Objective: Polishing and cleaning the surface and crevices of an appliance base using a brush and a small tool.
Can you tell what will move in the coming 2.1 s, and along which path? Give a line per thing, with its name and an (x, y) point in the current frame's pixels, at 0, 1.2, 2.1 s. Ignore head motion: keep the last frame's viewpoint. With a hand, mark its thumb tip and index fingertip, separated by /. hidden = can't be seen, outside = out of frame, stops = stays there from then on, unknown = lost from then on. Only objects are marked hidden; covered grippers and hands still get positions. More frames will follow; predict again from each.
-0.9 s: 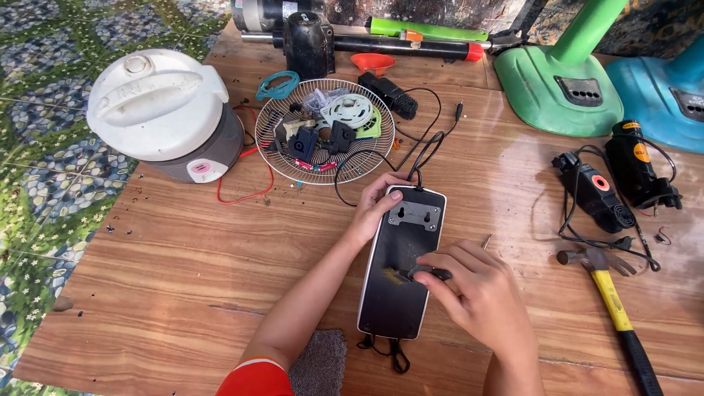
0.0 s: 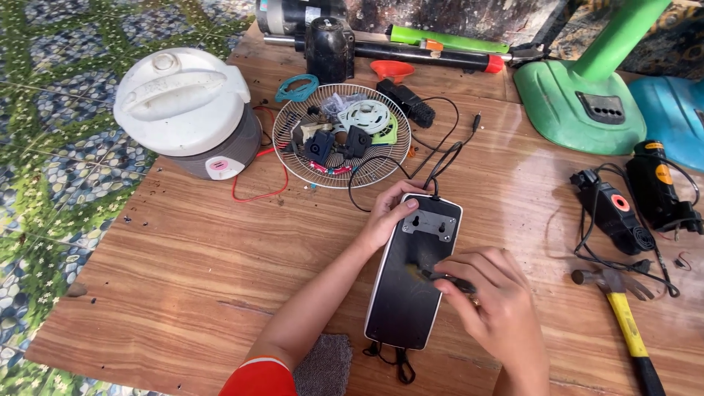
small black-handled paintbrush: (442, 278) (437, 287) (461, 269)
right hand: (435, 284)/(438, 270) (432, 287)/(436, 282) (462, 279)/(474, 267)

